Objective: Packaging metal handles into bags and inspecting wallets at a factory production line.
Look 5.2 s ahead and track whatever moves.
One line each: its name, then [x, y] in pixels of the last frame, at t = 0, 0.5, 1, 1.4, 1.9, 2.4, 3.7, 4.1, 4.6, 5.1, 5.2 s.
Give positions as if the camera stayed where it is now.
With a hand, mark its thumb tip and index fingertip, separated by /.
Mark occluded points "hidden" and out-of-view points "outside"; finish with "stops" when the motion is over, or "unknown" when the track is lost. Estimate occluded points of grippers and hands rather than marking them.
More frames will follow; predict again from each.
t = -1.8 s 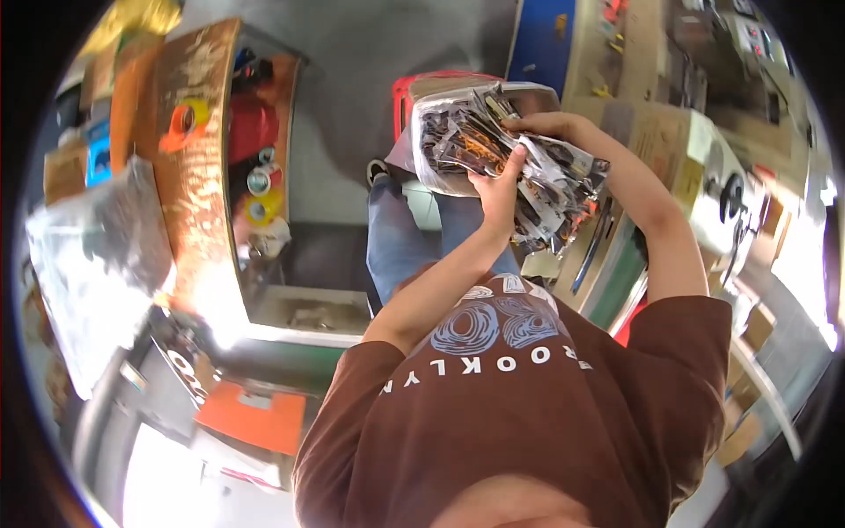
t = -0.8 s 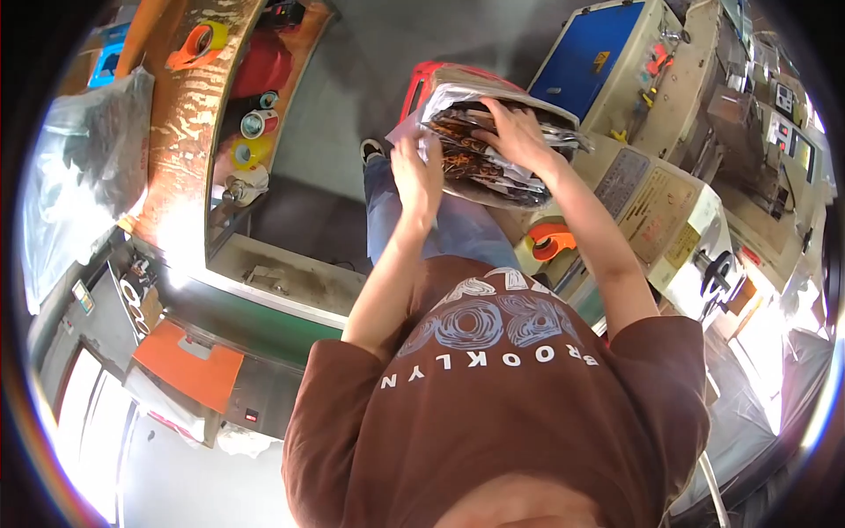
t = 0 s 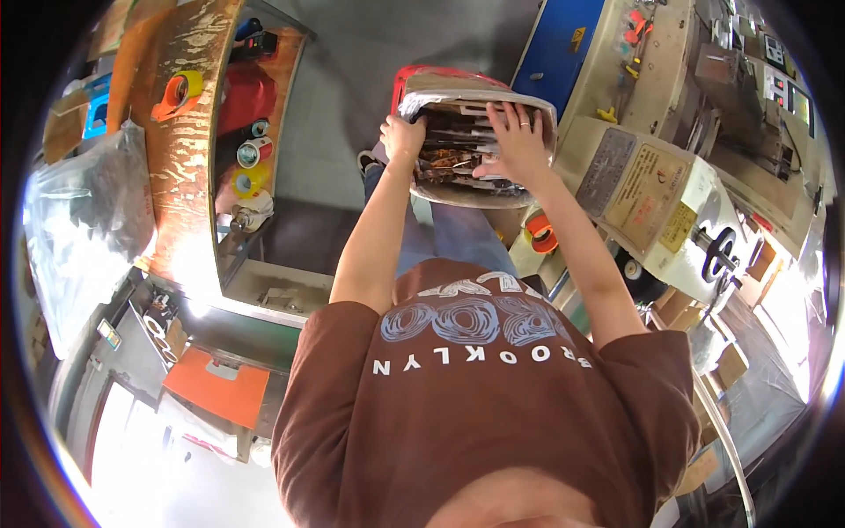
bundle of wrapped cutlery packets: [465, 152] [479, 130] hidden hidden hidden hidden hidden hidden hidden hidden hidden
clear plastic bag filled with cutlery packets: [473, 148] [472, 146] [420, 151] [228, 202] [171, 206] [201, 190] [183, 205] [170, 212] [178, 285] [100, 233] [59, 203]
orange tape dispenser with yellow tape: [178, 94] [178, 94] [178, 94] [178, 94] [201, 76] [128, 287] [201, 71] [134, 174] stops
left hand: [426, 118]/[392, 118] [470, 76]/[454, 42] [435, 161]/[418, 148] [217, 239]/[213, 229] [159, 237]/[170, 231] [168, 210]/[169, 199] [170, 242]/[182, 238] [175, 262]/[180, 254] [147, 338]/[144, 310] [79, 370]/[84, 356] [72, 373]/[81, 365]
right hand: [481, 169]/[491, 106] [492, 169]/[494, 124] [454, 148]/[450, 145] [215, 186]/[205, 180] [219, 81]/[212, 71] [119, 297]/[129, 283] [199, 93]/[195, 77] [138, 233]/[148, 233] [148, 290]/[163, 285] [98, 276]/[103, 261] [73, 250]/[77, 238]

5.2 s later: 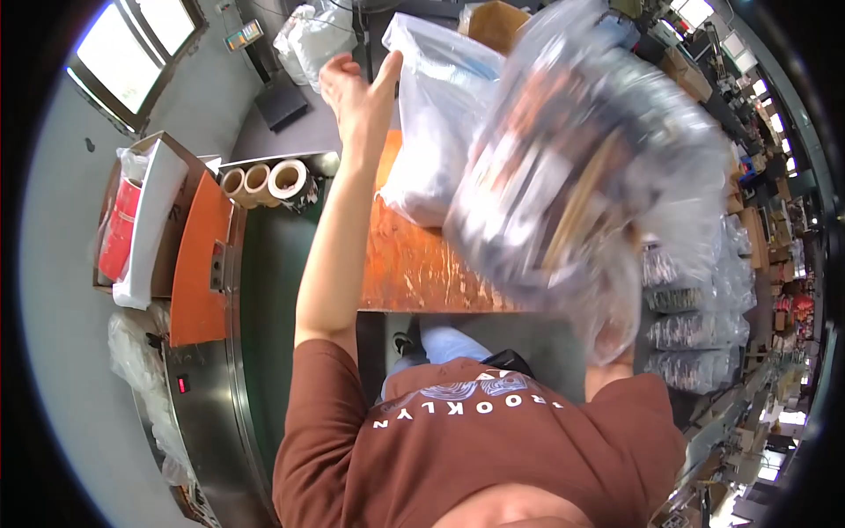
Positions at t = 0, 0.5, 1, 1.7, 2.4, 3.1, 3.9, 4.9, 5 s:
clear plastic bag filled with cutlery packets: [574, 178] [494, 133] hidden hidden hidden hidden hidden hidden hidden
large translucent plastic sack: [438, 112] [470, 119] [474, 125] hidden hidden hidden hidden hidden hidden
thin clear plastic liner bag: hidden hidden hidden hidden outside [513, 427] [515, 467] [535, 479] [535, 479]
small brown cardboard bin: [534, 473] [534, 473] [534, 473] [534, 473] [534, 473] [534, 473] [534, 473] [543, 453] [519, 467]
red plastic stool: [481, 418] [481, 418] [481, 418] [481, 418] [481, 418] [481, 418] [481, 418] [494, 430] [470, 422]
left hand: [390, 51]/[357, 59] [417, 48]/[423, 61] [473, 42]/[471, 51] [178, 466]/[180, 481] outside [561, 410]/[557, 410] [552, 468]/[550, 454] [571, 425]/[570, 432] [576, 465]/[579, 464]
right hand: [554, 224]/[540, 205] [503, 137]/[498, 135] [454, 119]/[453, 116] [176, 368]/[176, 369] outside [503, 419]/[492, 408] [471, 473]/[466, 472] [504, 442]/[503, 437] [470, 444]/[470, 438]

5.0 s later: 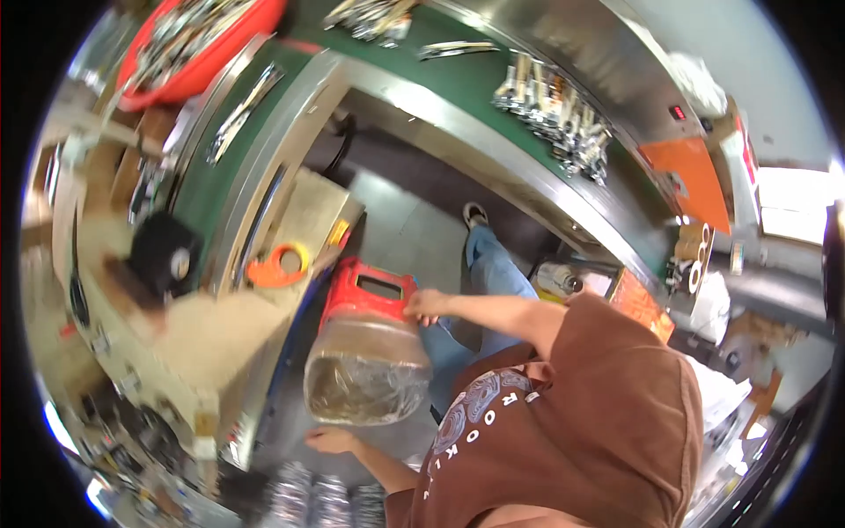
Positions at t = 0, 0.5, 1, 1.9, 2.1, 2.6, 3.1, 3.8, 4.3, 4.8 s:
red plastic stool: [371, 296] [352, 339] stops
second bundle of wrapped cutlery packets: [554, 112] [521, 135] [559, 122] [352, 393] [356, 349] hidden hidden hidden hidden hidden
left hand: [312, 431]/[310, 431] [427, 66]/[414, 45] [561, 125]/[532, 117] [366, 381]/[340, 402] [358, 359]/[335, 378] [480, 464]/[483, 459] [517, 463]/[526, 460] [552, 454]/[560, 425] [634, 386]/[622, 380] [725, 242]/[724, 234]
right hand: [413, 311]/[415, 312] [574, 137]/[582, 154] [569, 131]/[553, 141] [340, 389]/[330, 366] [332, 350]/[334, 318] [315, 359]/[300, 345] [364, 515]/[363, 511] [591, 492]/[581, 491] [679, 408]/[667, 410] [719, 315]/[711, 321]

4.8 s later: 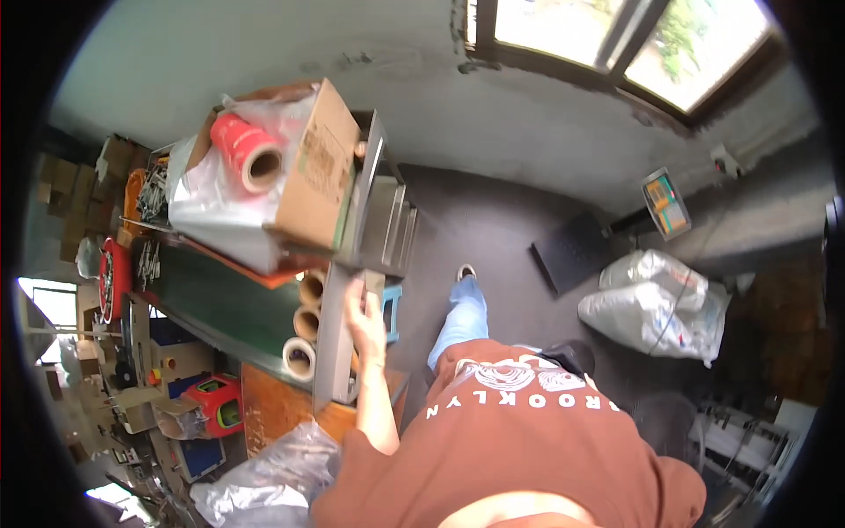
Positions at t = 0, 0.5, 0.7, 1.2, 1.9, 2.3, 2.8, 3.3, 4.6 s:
left hand: [372, 296]/[360, 284] [244, 231]/[219, 260] [246, 227]/[220, 251] [247, 253]/[244, 276] [144, 214]/[144, 233] [145, 186]/[144, 199] [106, 170]/[106, 169] [84, 193]/[82, 192] [101, 360]/[104, 366]
right hand: [605, 389]/[596, 398] [461, 99]/[479, 117] [398, 90]/[413, 97] [315, 108]/[320, 119] [208, 135]/[222, 139] [172, 146]/[184, 146] [145, 155]/[153, 156] [114, 196]/[118, 198] [97, 373]/[99, 374]

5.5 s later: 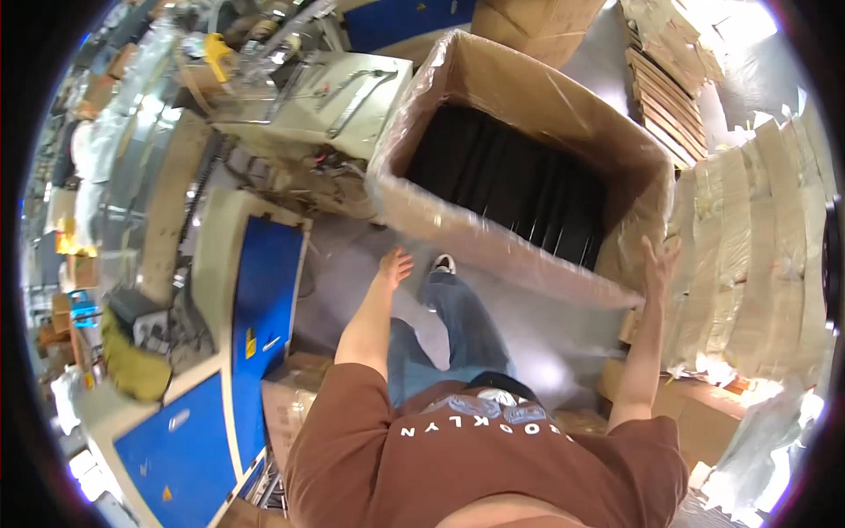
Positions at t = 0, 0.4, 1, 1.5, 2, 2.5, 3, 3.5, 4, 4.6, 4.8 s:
large plastic-lined cardboard box: [522, 178] [501, 173] [481, 201] [503, 164] [501, 195] stops
stack of black plastic spoons: hidden hidden hidden hidden hidden [561, 244] [559, 241] [570, 247] [614, 146] outside outside
left hand: [398, 246]/[402, 249] [396, 227]/[404, 232] [362, 214]/[376, 214] [339, 123]/[333, 121] [552, 204]/[550, 195] [557, 223]/[552, 214] [560, 220]/[553, 220] [568, 233]/[563, 234] [595, 143]/[601, 148] outside outside
right hand: [648, 241]/[674, 242] [654, 248]/[657, 253] [653, 261]/[652, 260] [639, 221]/[657, 210] [575, 260]/[571, 276] [563, 263]/[560, 289] [559, 257]/[564, 288] [566, 261]/[567, 293] [628, 162]/[663, 163] outside outside

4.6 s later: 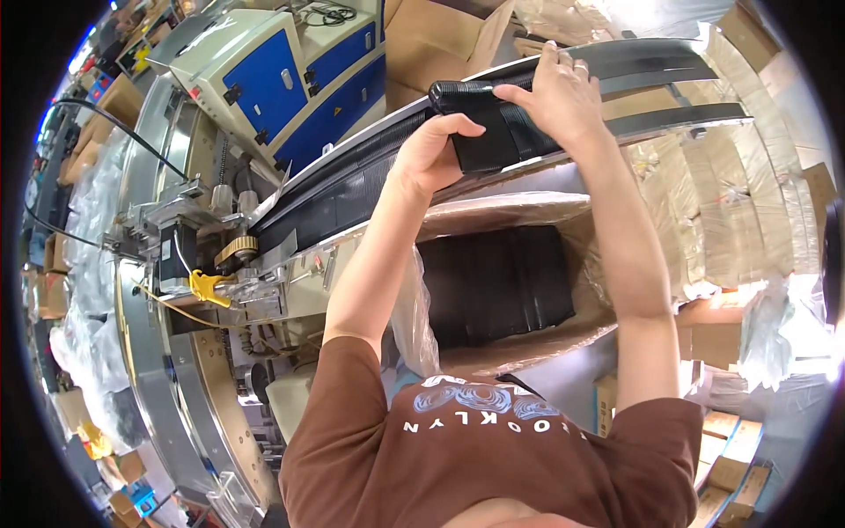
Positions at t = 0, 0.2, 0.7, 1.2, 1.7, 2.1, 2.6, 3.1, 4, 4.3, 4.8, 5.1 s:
second stack of black plastic spoons: hidden hidden hidden hidden hidden [536, 277] [536, 275] [529, 259] [565, 271] [549, 301] [561, 317] [566, 316]
left hand: [483, 122]/[496, 107] [481, 136]/[491, 106] [465, 207]/[440, 156] [531, 312]/[526, 300] [536, 290]/[526, 273] [535, 293]/[526, 274] [537, 291]/[529, 273] [523, 282]/[511, 279] [526, 308]/[532, 296] [502, 298]/[497, 304] [515, 309]/[520, 318] [516, 315]/[525, 318]
right hand: [501, 88]/[546, 55] [435, 103]/[497, 30] [468, 92]/[501, 43] [552, 282]/[550, 253] [535, 267]/[508, 233] [530, 269]/[511, 235] [529, 267]/[518, 246] [522, 239]/[519, 229] [567, 239]/[543, 237] [561, 259]/[538, 271] [571, 273]/[544, 291] [576, 270]/[550, 289]

